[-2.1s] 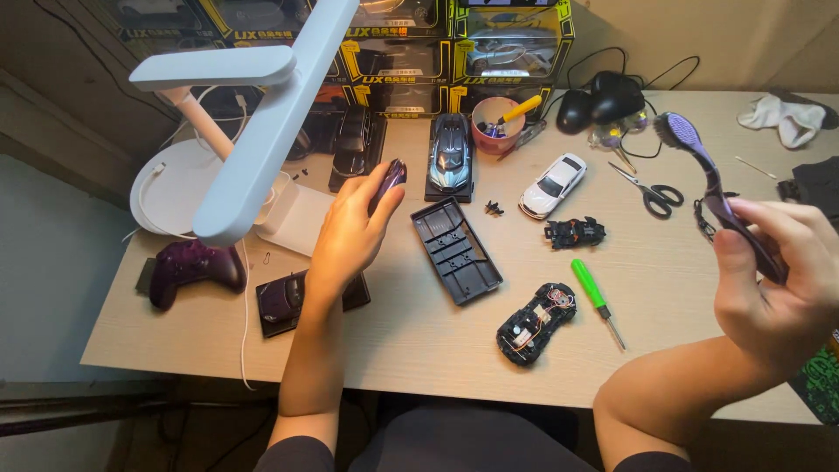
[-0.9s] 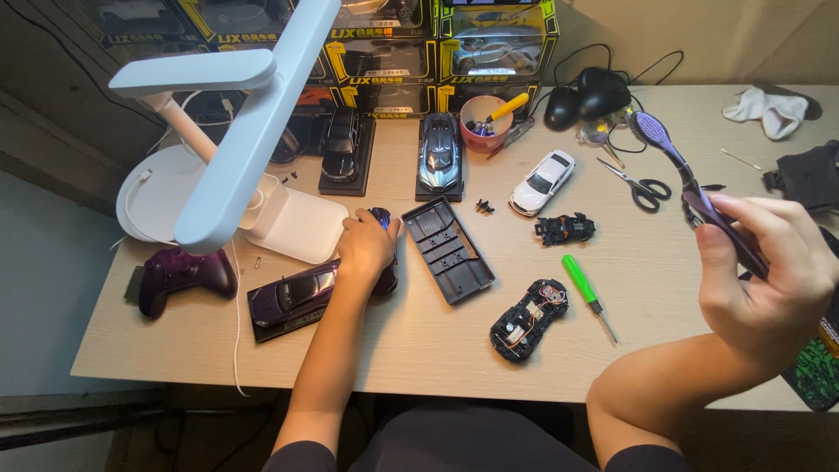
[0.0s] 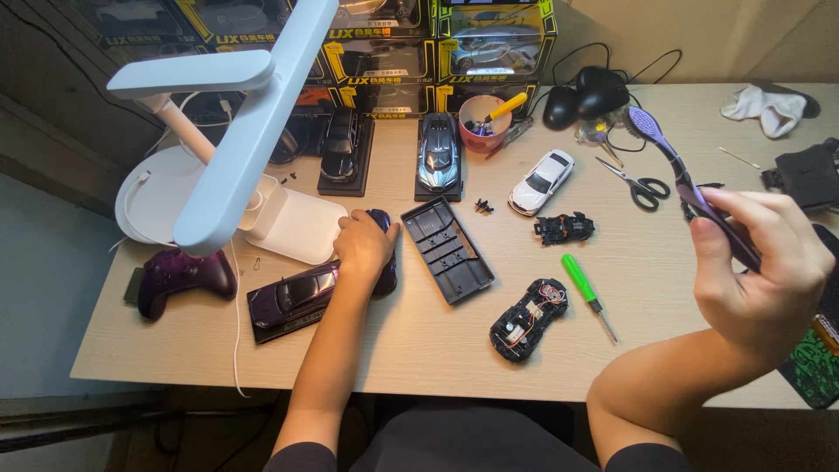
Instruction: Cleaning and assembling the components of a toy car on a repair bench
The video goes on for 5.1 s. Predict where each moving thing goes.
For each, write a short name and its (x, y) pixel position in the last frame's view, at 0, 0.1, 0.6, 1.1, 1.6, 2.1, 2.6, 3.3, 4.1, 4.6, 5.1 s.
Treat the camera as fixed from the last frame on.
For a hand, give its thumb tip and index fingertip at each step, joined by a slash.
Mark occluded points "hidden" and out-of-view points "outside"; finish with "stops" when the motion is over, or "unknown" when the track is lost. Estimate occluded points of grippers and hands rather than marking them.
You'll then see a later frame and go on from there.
dark blue toy car body shell: (380, 250) (381, 251) (381, 250) (362, 236) stops
purple toothbrush: (687, 186) (685, 186) (700, 185) (732, 173) (689, 194) (703, 179) (632, 160) (549, 159) (532, 187) (528, 213) (549, 192)
black toy car chassis with wheels and wiring: (528, 320) (528, 320) (528, 320) (528, 320) (537, 310) (554, 257) (477, 159) (460, 166) (475, 174) (479, 178) (483, 181)
left hand: (397, 223)/(354, 219) (399, 224)/(355, 221) (401, 225)/(361, 221) (522, 313)/(509, 280) (544, 348)/(544, 289) (553, 304)/(538, 240) (457, 188)/(473, 137) (442, 203)/(469, 146) (449, 212)/(471, 156) (452, 218)/(476, 160) (454, 226)/(478, 169)
right hand: (704, 213)/(710, 196) (702, 213)/(709, 195) (716, 212)/(722, 196) (744, 208)/(742, 189) (699, 204)/(691, 199) (716, 197)/(706, 191) (640, 178)/(641, 163) (552, 174)/(552, 161) (536, 202)/(535, 195) (546, 208)/(542, 203) (551, 204)/(552, 195)

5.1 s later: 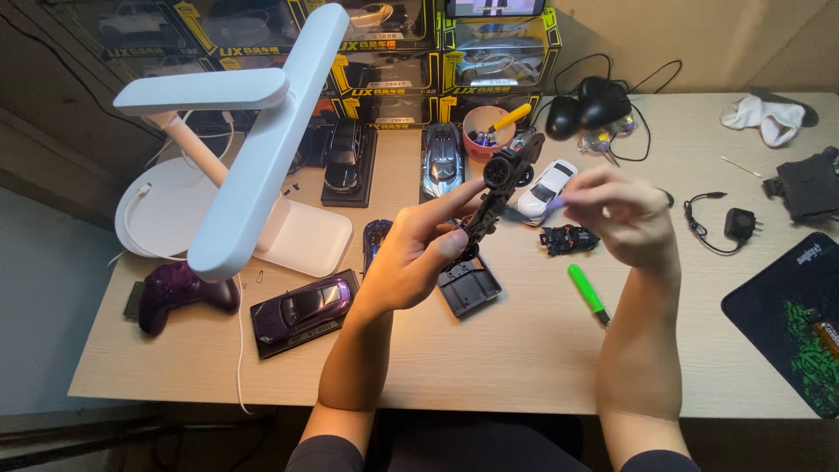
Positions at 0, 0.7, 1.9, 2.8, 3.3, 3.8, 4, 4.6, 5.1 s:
purple toothbrush: (554, 203) (704, 155) (588, 190) (604, 170) (536, 184) (554, 192) (498, 216) (495, 245) (496, 250)
black toy car chassis with wheels and wiring: (496, 197) (529, 236) (531, 315) (544, 312) (532, 322) stops
black toy car interior piece: (569, 240) (569, 240) (566, 234) (561, 206) (480, 209) (441, 196) (448, 199) (451, 204) (457, 211)
left hand: (462, 239)/(485, 181) (523, 268)/(530, 205) (535, 320)/(543, 292) (568, 338)/(547, 279) (456, 172)/(480, 155) (403, 152)/(450, 143) (412, 157)/(459, 151) (418, 154)/(471, 155) (429, 156)/(484, 163)
right hand: (557, 214)/(558, 205) (701, 169)/(712, 160) (574, 247)/(589, 217) (568, 227)/(602, 207) (478, 244)/(513, 232) (551, 226)/(547, 172) (511, 241)/(485, 201) (518, 256)/(481, 235) (519, 258)/(478, 240)

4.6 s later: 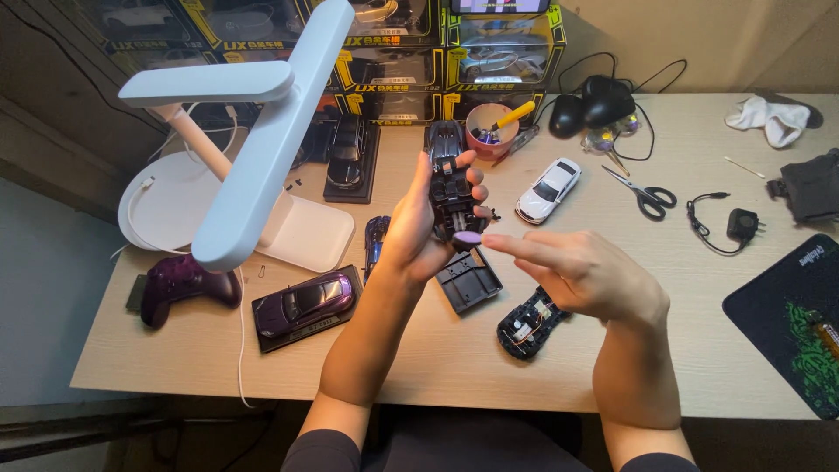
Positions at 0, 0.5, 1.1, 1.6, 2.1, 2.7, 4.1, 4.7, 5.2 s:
purple toothbrush: (498, 245) (499, 250) (496, 244) (489, 250) (504, 240) (512, 238) (520, 230) (524, 227) (517, 230)
black toy car interior piece: (455, 203) (461, 210) (459, 207) (457, 210) (463, 213) (471, 215) (466, 224) stops
left hand: (423, 153)/(475, 154) (434, 154)/(488, 162) (438, 153)/(488, 163) (436, 154)/(485, 162) (442, 155)/(490, 164) (455, 157)/(500, 170) (442, 161)/(499, 190) (448, 164)/(500, 192) (453, 164)/(505, 190)
right hand: (521, 256)/(484, 235) (522, 258)/(481, 240) (523, 258)/(478, 243) (518, 258)/(473, 241) (524, 259)/(482, 240) (532, 255)/(488, 232) (541, 256)/(505, 222) (544, 255)/(511, 222) (538, 259)/(509, 223)

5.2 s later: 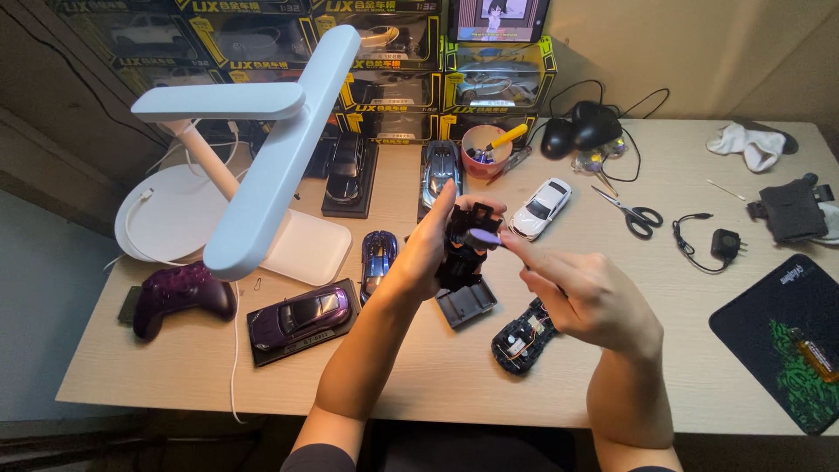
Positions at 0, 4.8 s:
purple toothbrush: (513, 246) (483, 206)
black toy car interior piece: (467, 244) (427, 218)
left hand: (451, 184)/(500, 208) (421, 162)/(443, 167)

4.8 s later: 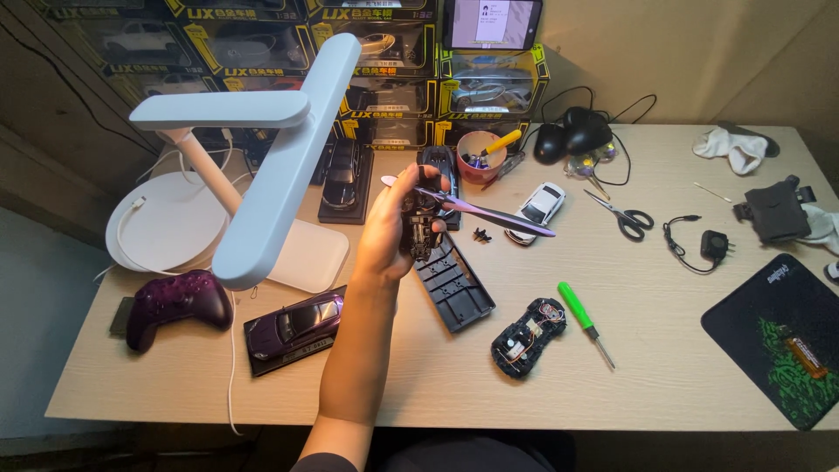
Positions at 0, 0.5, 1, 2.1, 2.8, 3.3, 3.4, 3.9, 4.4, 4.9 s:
purple toothbrush: (477, 211) (481, 212) (500, 224) (520, 231) (522, 223) (526, 225) (520, 236) (524, 227) (518, 250) (517, 261)
black toy car interior piece: (422, 223) (431, 221) (449, 229) stops
left hand: (416, 168)/(437, 173) (423, 168)/(443, 174) (448, 179)/(464, 187) (415, 168)/(467, 185) (426, 172)/(477, 186) (423, 171)/(476, 186) (423, 172)/(476, 187) (425, 173)/(473, 187) (422, 171)/(471, 185) (420, 171)/(467, 183)

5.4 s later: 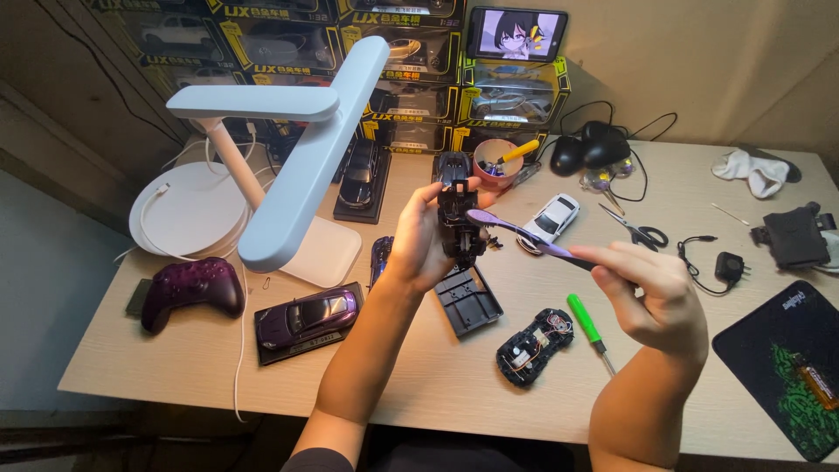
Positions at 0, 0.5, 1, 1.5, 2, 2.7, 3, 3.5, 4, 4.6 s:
purple toothbrush: (549, 248) (544, 243) (548, 244) (546, 255) (557, 251) (557, 263) (552, 266) (585, 244) (656, 253) (631, 258)
black toy car interior piece: (460, 226) (457, 209) (461, 217) (464, 239) (472, 237) (470, 237) (463, 231) (442, 222) (433, 215) (409, 208)
left hand: (442, 184)/(479, 181) (433, 179)/(452, 157) (448, 180)/(442, 178) (480, 204)/(487, 190) (482, 205)/(493, 195) (479, 203)/(490, 194) (469, 197)/(478, 189) (440, 180)/(450, 174) (426, 170)/(422, 162) (412, 174)/(394, 167)
right hand: (596, 266)/(574, 249) (587, 263)/(566, 245) (591, 264)/(570, 245) (580, 271)/(575, 259) (595, 268)/(588, 257) (599, 272)/(587, 263) (595, 270)/(584, 263) (633, 261)/(623, 251) (683, 253)/(678, 281) (656, 275)/(665, 270)

